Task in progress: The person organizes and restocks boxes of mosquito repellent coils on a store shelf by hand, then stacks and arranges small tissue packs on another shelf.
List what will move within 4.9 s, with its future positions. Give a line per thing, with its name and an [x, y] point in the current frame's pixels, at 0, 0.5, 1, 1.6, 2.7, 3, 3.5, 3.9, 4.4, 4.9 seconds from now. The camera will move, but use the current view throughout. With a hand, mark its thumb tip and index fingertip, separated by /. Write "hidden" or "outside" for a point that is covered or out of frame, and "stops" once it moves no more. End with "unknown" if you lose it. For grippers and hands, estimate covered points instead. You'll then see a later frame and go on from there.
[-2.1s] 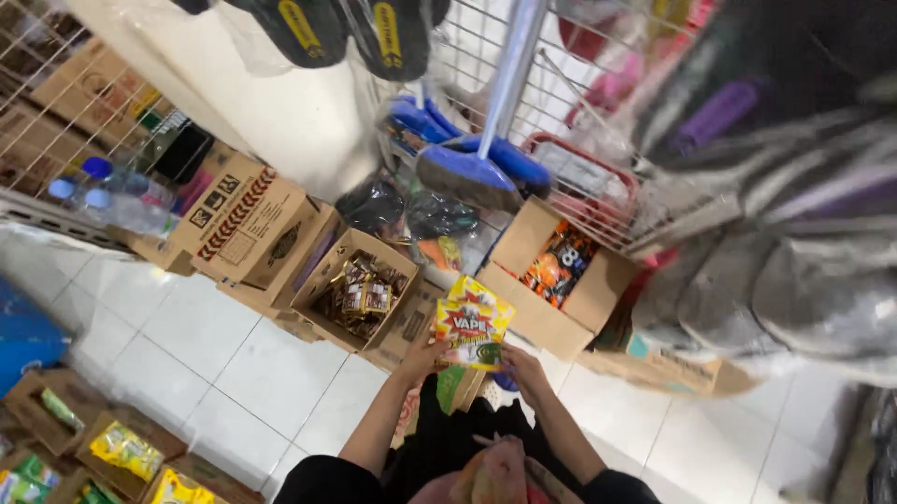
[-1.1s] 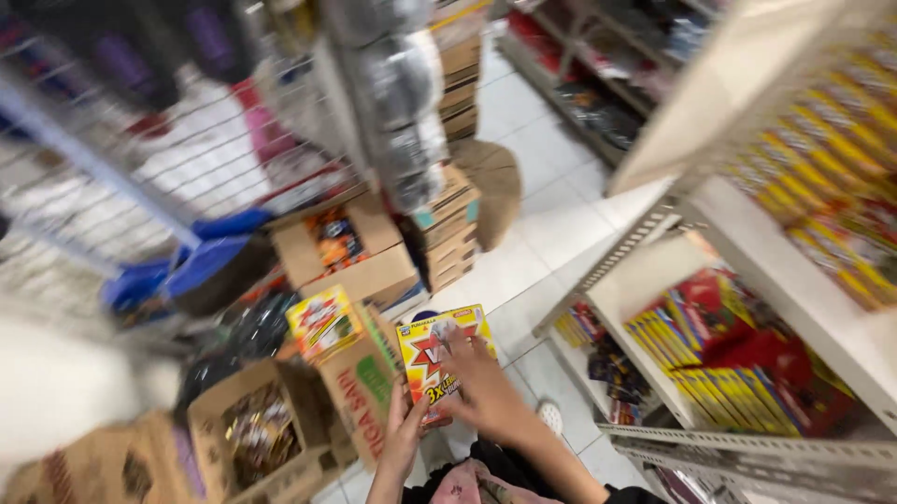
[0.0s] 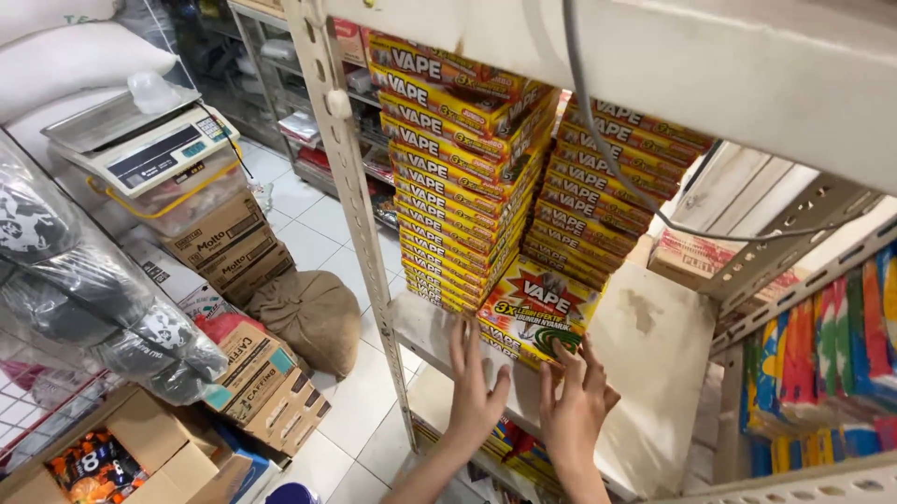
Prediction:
yellow VAPE mosquito coil box: outside outside outside outside outside [310, 481] [482, 390] [541, 288] [536, 282] [584, 283]
left hand: [505, 369]/[473, 318] [486, 423]/[470, 360] outside outside outside outside/[274, 487] [435, 422]/[434, 372] [498, 319]/[486, 278] [504, 351]/[491, 300] [419, 422]/[412, 383]
right hand: [546, 365]/[562, 341] [575, 384]/[591, 363] outside outside outside [341, 466]/[368, 409] [529, 417]/[553, 374] [543, 338]/[584, 299] [540, 329]/[570, 287] [535, 406]/[546, 393]

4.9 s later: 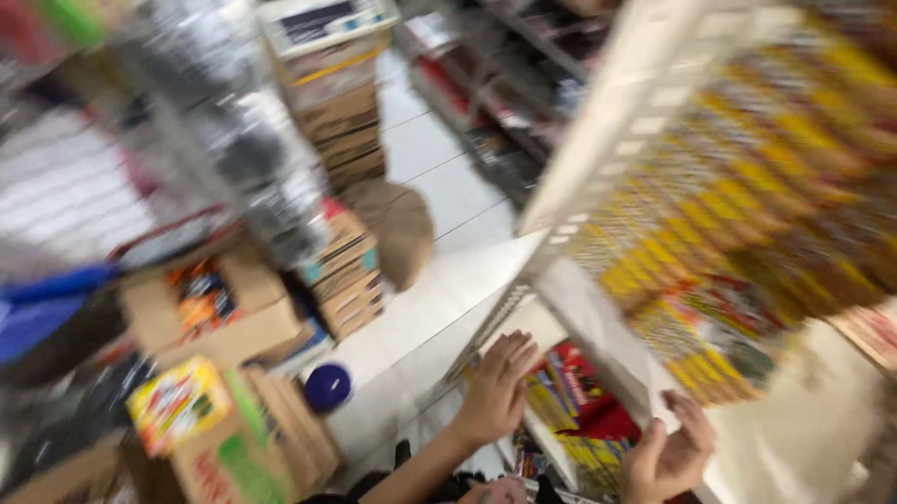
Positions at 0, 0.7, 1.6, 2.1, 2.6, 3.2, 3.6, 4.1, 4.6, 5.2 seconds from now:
yellow VAPE mosquito coil box: [178, 405] [178, 405] [187, 414] [347, 404] [552, 475] outside outside [872, 315] [869, 308] [823, 317]
left hand: [522, 379]/[533, 342] [230, 445]/[208, 433] [197, 461]/[194, 441] [337, 446]/[348, 393] [474, 464]/[498, 413] [652, 432]/[671, 375] [713, 346]/[730, 304] [704, 357]/[706, 299] [690, 372]/[690, 312] [618, 398]/[628, 343]
right hand: [661, 417]/[681, 410] [279, 417]/[284, 398] [255, 415]/[256, 408] [294, 447]/[305, 389] [454, 459]/[491, 414] [673, 484]/[790, 490] [762, 365]/[876, 356] [736, 326]/[827, 315] [712, 347]/[839, 331] [739, 367]/[784, 352]

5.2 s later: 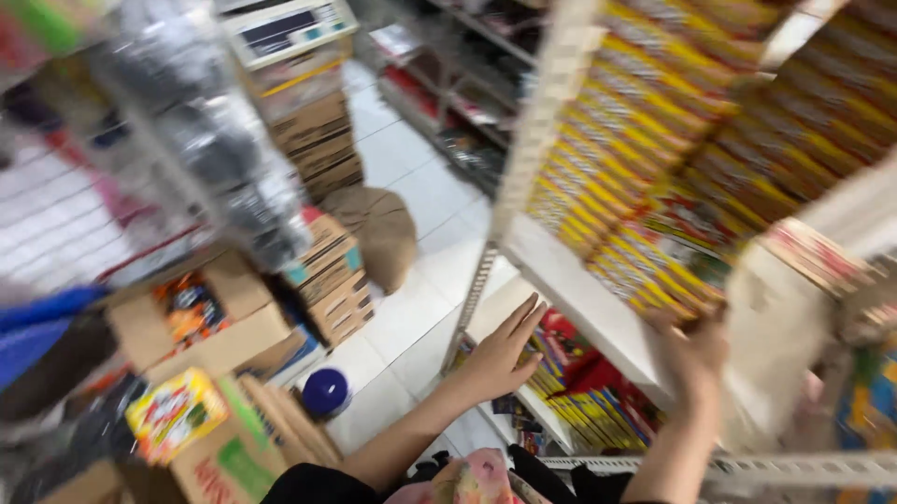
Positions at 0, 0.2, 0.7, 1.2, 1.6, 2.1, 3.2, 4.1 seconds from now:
yellow VAPE mosquito coil box: [177, 413] [177, 413] [177, 413] [177, 413] [206, 410] [240, 389] [538, 342] [663, 223]
left hand: [541, 356]/[544, 302] [463, 380]/[454, 327] [273, 451]/[259, 432] [185, 443]/[157, 440] [196, 438]/[191, 439] [236, 437]/[219, 414] [495, 376]/[498, 319] [614, 302]/[616, 242]
right hand: [656, 315]/[696, 296] [658, 326]/[720, 328] [294, 396]/[289, 378] [224, 421]/[235, 391] [230, 408]/[238, 396] [272, 392]/[269, 355] [570, 375]/[595, 333] [644, 276]/[707, 250]

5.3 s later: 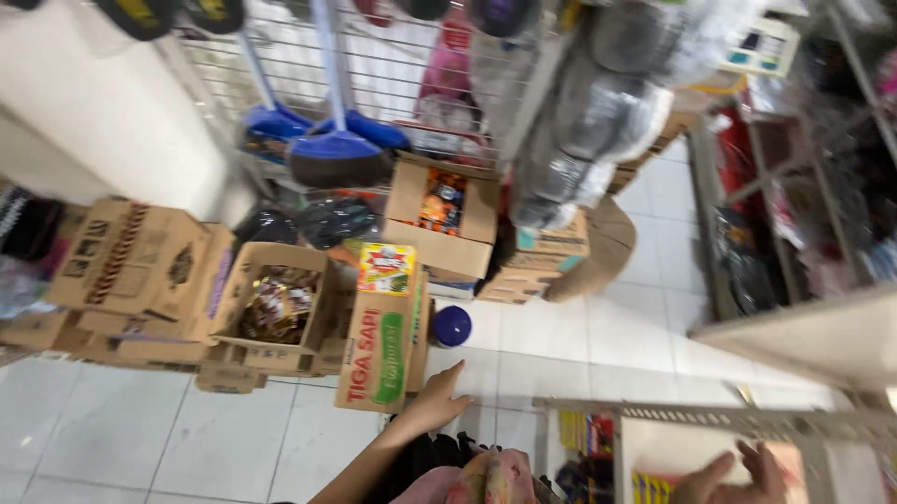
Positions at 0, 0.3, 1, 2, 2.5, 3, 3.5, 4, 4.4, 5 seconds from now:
yellow VAPE mosquito coil box: [385, 269] [385, 269] [388, 265] [427, 322] [568, 391] outside outside outside stops
left hand: [471, 400]/[462, 361] [414, 367]/[403, 338] [368, 283]/[344, 265] [404, 349]/[401, 322] [511, 398]/[515, 364] outside/[652, 491] outside outside outside [555, 396]/[563, 385]
right hand: [730, 465]/[764, 462] [524, 336]/[529, 318] [403, 279]/[418, 268] [471, 339]/[472, 325] [505, 422]/[538, 373] outside outside outside outside outside

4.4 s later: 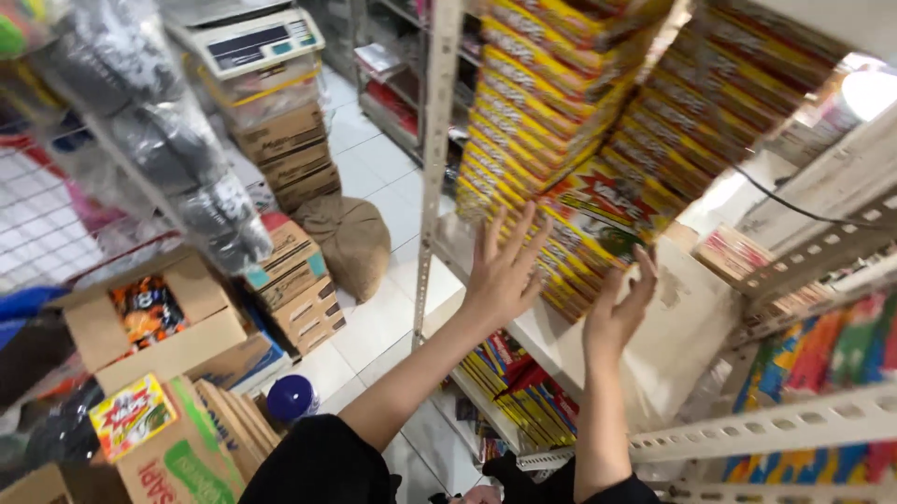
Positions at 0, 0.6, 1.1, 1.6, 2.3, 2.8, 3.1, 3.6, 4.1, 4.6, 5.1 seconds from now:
yellow VAPE mosquito coil box: [133, 416] [133, 416] [133, 416] [123, 404] [45, 447] [139, 357] [238, 342] [458, 329] [635, 240] [711, 217] [829, 373]
left hand: [539, 274]/[551, 218] [297, 384]/[297, 371] [178, 465]/[162, 455] [131, 436]/[99, 441] [72, 487]/[83, 469] [176, 412]/[180, 381] [267, 390]/[269, 355] [403, 351]/[421, 313] [515, 282]/[527, 226] [575, 324]/[609, 276] [573, 391]/[595, 317]
right hand: [617, 270]/[636, 250] [503, 317]/[506, 316] [237, 395]/[226, 385] [191, 411]/[191, 399] [154, 426]/[150, 405] [155, 419]/[135, 361] [261, 375]/[276, 313] [456, 424]/[485, 365] [597, 328]/[654, 299] [655, 303]/[707, 291] [587, 484]/[615, 446]

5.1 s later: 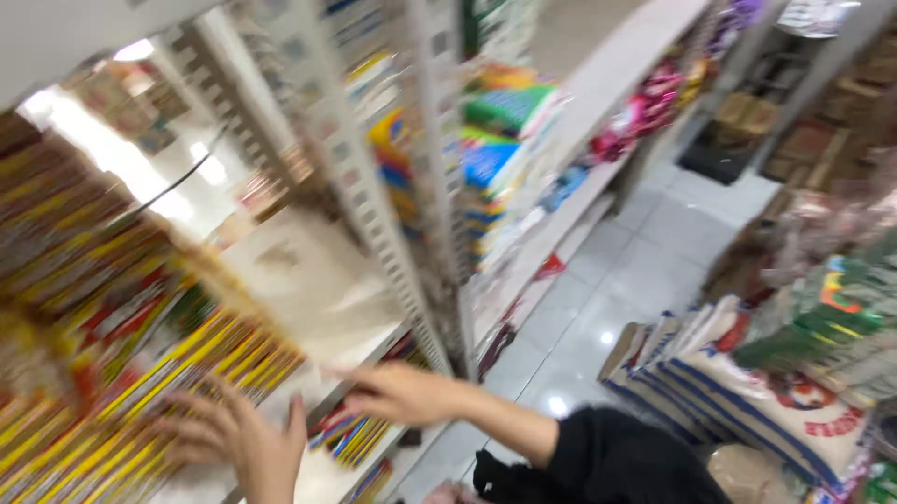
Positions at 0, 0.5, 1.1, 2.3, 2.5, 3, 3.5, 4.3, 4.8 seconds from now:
green multicolor pocket tissue pack: hidden outside outside outside outside [728, 136] [558, 189] [565, 181] [545, 163]
left hand: [302, 394]/[214, 379] [552, 413]/[557, 384] [689, 329]/[698, 317] [877, 242]/[861, 228] [881, 221]/[865, 214] [640, 211]/[608, 196] [543, 271]/[487, 253] [559, 233]/[503, 227] [558, 230]/[513, 206]
right hand: [356, 408]/[332, 375] [658, 385]/[648, 370] [713, 353]/[703, 343] outside outside [749, 215]/[739, 189] [608, 190]/[628, 164] [589, 203]/[583, 178] [560, 169]/[553, 164]

